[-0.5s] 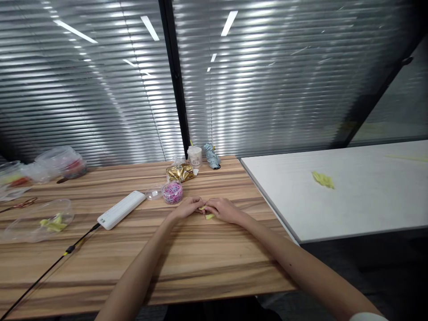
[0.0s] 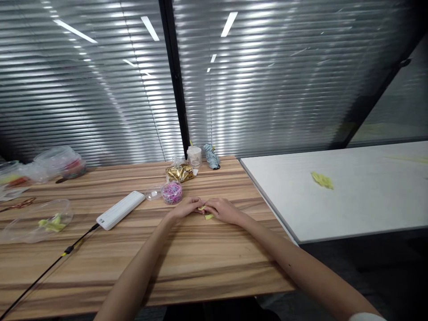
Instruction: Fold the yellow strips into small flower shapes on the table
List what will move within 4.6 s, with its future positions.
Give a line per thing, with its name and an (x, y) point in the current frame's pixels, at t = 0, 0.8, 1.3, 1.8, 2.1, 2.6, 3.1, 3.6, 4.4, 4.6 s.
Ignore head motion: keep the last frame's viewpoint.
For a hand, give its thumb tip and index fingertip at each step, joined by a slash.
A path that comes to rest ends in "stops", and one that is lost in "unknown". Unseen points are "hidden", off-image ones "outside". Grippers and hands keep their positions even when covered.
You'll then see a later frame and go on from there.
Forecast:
yellow strip: (202, 210) (202, 209) (202, 209) (201, 209) (201, 209) (201, 210) (202, 207) (204, 202) (203, 198) (203, 198)
left hand: (207, 203)/(206, 210) (206, 203)/(205, 209) (206, 203)/(205, 209) (206, 202)/(205, 209) (205, 202)/(205, 208) (205, 202)/(205, 209) (205, 202)/(206, 206) (204, 202)/(206, 201) (202, 202)/(205, 196) (201, 196)/(204, 198)
right hand: (206, 209)/(203, 211) (207, 209)/(203, 211) (206, 208)/(203, 211) (206, 208)/(203, 210) (206, 209)/(202, 210) (206, 209)/(203, 210) (206, 207)/(203, 209) (209, 204)/(205, 206) (207, 200)/(203, 206) (207, 200)/(201, 203)

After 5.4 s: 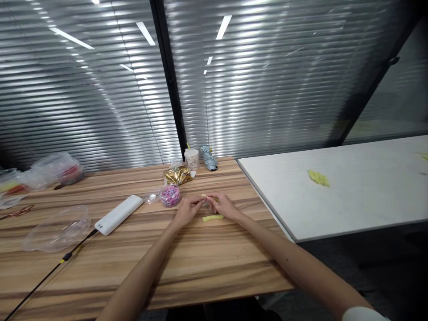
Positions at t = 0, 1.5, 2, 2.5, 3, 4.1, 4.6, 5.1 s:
yellow strip: (205, 196) (127, 196) (67, 229) (61, 236) stops
yellow strip: (213, 218) (213, 218) (213, 218) (213, 218) (217, 217) (218, 218) (202, 208) (189, 200)
bunch of yellow strips: (318, 178) (318, 178) (318, 178) (318, 178) (318, 178) (313, 175) (289, 174) (192, 203)
left hand: (204, 202)/(209, 198) (117, 202)/(117, 197) (60, 223)/(63, 225) (102, 202)/(104, 195) (227, 221)/(225, 208) (224, 220)/(222, 218) (218, 206)/(219, 210) (191, 197)/(190, 192)
right hand: (207, 198)/(203, 201) (206, 200)/(203, 198) (206, 200)/(202, 202) (205, 200)/(203, 204) (223, 186)/(219, 184) (308, 183)/(310, 181) (289, 179)/(288, 178) (204, 199)/(198, 194)

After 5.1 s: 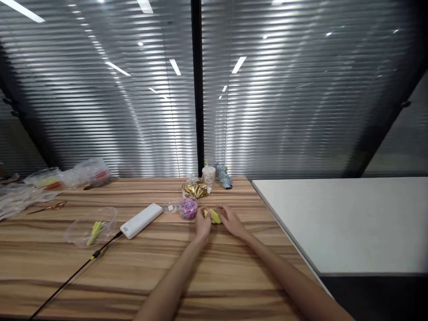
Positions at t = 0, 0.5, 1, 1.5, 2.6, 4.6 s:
yellow strip: (205, 213) (210, 216) (211, 217) (211, 219) (210, 211) (215, 214)
bunch of yellow strips: (215, 216) (218, 215) (221, 217) (222, 215) (227, 207) (234, 209)
left hand: (208, 211)/(207, 206) (215, 220)/(210, 206) (217, 218)/(217, 208) (215, 220)/(214, 211) (209, 207)/(208, 208) (213, 206)/(215, 208)
right hand: (220, 215)/(215, 208) (223, 214)/(218, 211) (220, 215)/(219, 213) (225, 211)/(222, 209) (228, 208)/(223, 200) (222, 219)/(213, 212)

